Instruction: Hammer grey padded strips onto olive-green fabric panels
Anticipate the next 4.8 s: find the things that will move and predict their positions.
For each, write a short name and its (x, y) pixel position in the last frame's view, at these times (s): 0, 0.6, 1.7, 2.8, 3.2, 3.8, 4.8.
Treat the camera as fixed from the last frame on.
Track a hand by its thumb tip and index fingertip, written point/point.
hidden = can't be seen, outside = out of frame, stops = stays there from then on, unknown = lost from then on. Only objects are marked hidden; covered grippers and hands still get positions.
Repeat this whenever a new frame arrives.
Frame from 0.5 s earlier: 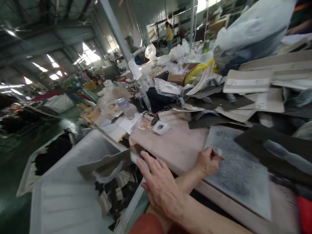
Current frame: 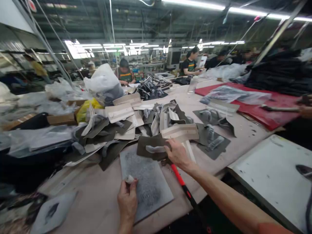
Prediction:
red and black claw hammer: (184, 187) (184, 187) (184, 187) (182, 186) (182, 158) (172, 175) (184, 183)
metal punch tool: (130, 180) (130, 181) (146, 168) (149, 171) (149, 170) (149, 171) (136, 164)
olive-green panel with grey handle: (154, 148) (158, 174) (157, 195) (159, 202) (159, 202) (159, 202) (157, 209)
left hand: (134, 181)/(133, 180) (135, 181)/(133, 181) (149, 169)/(149, 167) (151, 174)/(153, 170) (151, 175)/(153, 170) (151, 174)/(153, 170) (141, 161)/(137, 162)
right hand: (164, 148)/(163, 144) (155, 165)/(154, 151) (155, 195)/(154, 193) (183, 188)/(183, 188) (180, 164)/(180, 170) (175, 173)/(178, 177) (152, 202)/(151, 201)

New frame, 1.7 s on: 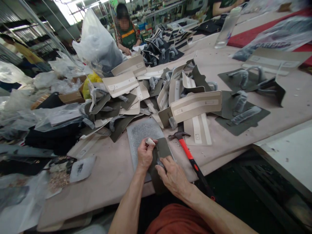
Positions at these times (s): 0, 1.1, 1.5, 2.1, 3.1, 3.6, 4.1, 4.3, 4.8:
red and black claw hammer: (192, 161) (188, 159) (191, 135) (176, 152) (191, 159) stops
metal punch tool: (150, 142) (153, 144) (154, 144) (154, 144) (139, 139) (142, 137) (151, 141) (152, 141) (156, 141)
olive-green panel with grey handle: (162, 165) (162, 172) (162, 172) (162, 172) (161, 177) (166, 168) (166, 165) (167, 166) (168, 166)
left hand: (153, 143)/(154, 141) (156, 148)/(158, 144) (156, 148)/(158, 144) (156, 148)/(158, 144) (144, 135)/(141, 137) (147, 138)/(145, 134) (154, 142)/(154, 139) (155, 141)/(155, 140) (159, 145)/(159, 141)
right hand: (159, 166)/(158, 163) (190, 161)/(190, 161) (186, 141)/(187, 147) (179, 150)/(183, 154) (155, 171)/(155, 170) (161, 155)/(162, 150) (161, 154)/(162, 150) (163, 154)/(162, 152) (188, 158)/(188, 157)

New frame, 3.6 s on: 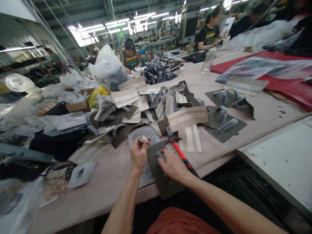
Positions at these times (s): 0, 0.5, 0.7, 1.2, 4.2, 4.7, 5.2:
metal punch tool: (144, 140) (151, 145) (152, 145) (155, 146) (139, 155) (145, 149) (145, 148)
left hand: (149, 140)/(146, 138) (154, 146)/(153, 144) (154, 146)/(154, 144) (158, 149)/(158, 146) (140, 152)/(142, 154) (149, 149)/(147, 149) (149, 148)/(147, 149)
right hand: (160, 157)/(161, 153) (160, 157)/(160, 155) (162, 156)/(160, 155) (183, 162)/(183, 161) outside/(86, 228) (193, 130)/(191, 126) (187, 113)/(184, 113)

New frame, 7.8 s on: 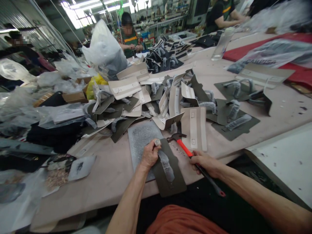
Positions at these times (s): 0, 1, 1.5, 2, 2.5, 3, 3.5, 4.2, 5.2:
red and black claw hammer: (194, 159) (189, 144) (191, 150) (193, 156) (193, 156) (193, 156) (193, 156) (199, 166) (190, 149)
metal punch tool: (157, 143) (157, 144) (142, 141) (123, 138) (148, 142) (153, 140) (156, 141) (159, 142) (159, 143)
olive-green panel with grey handle: (167, 168) (167, 168) (161, 169) (155, 171) (164, 164) (166, 164) (167, 164) (168, 167) (168, 167)
right hand: (189, 163)/(190, 160) (190, 151)/(194, 153) unknown

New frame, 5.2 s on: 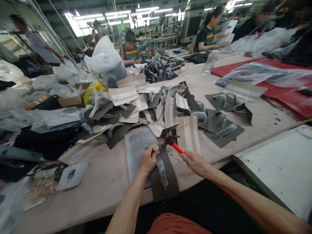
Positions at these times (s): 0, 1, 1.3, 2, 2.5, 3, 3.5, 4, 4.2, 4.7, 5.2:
red and black claw hammer: (184, 155) hidden hidden (187, 165) (187, 165) (187, 165) (187, 165) (187, 165) (187, 165) (187, 165) (191, 168)
metal punch tool: (156, 148) (139, 150) (150, 146) (145, 144) (145, 143) (138, 141) (148, 143) (147, 143) (149, 144) (151, 144) (152, 145)
olive-green panel with grey handle: (163, 173) (158, 149) outside hidden hidden hidden hidden hidden hidden hidden hidden
olive-green panel with grey handle: (165, 130) (165, 130) (165, 130) (165, 130) (161, 125) (167, 160) (161, 170) stops
left hand: (157, 152)/(159, 149) (146, 146)/(147, 147) (154, 146)/(153, 143) (150, 145)/(148, 145) (150, 144)/(148, 145) (142, 142)/(140, 141) (152, 144)/(152, 144) (150, 144)/(149, 143) (152, 144)/(151, 144) (153, 146)/(153, 145) (154, 149)/(156, 147)
right hand: (182, 153)/(184, 160) (164, 134)/(163, 137) outside/(22, 226) (192, 131)/(191, 127) (166, 127)/(164, 128) (174, 171)/(175, 171) (167, 195)/(168, 211) (154, 174)/(153, 166) (156, 176)/(154, 165) (160, 174)/(158, 161) (184, 168)/(187, 168)

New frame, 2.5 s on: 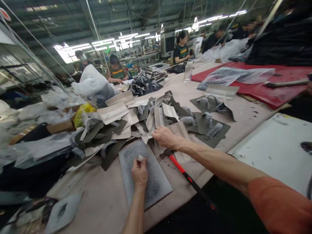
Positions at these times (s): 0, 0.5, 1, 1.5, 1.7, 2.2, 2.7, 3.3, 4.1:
red and black claw hammer: (185, 174) (185, 174) (185, 174) (185, 174) (185, 174) (185, 174) (189, 176) (168, 144) (179, 162)
metal punch tool: (140, 159) (132, 158) (143, 158) (142, 158) (144, 158) (146, 159) (147, 159) stops
olive-green panel with grey handle: (153, 137) (164, 172) (159, 185) (158, 186) (158, 185) (158, 184) (159, 185) stops
left hand: (145, 158)/(144, 160) (135, 158)/(134, 157) (146, 158)/(147, 157) (145, 158)/(144, 157) (147, 158)/(146, 158) (148, 160)/(149, 158) (149, 163)/(151, 160) stops
right hand: (157, 138)/(156, 140) (172, 183)/(173, 183) (168, 214)/(172, 233) (153, 191)/(150, 182) (155, 193)/(152, 181) (158, 190)/(154, 176) (182, 178)/(185, 177) (168, 151)/(173, 155) (165, 180)/(155, 174)

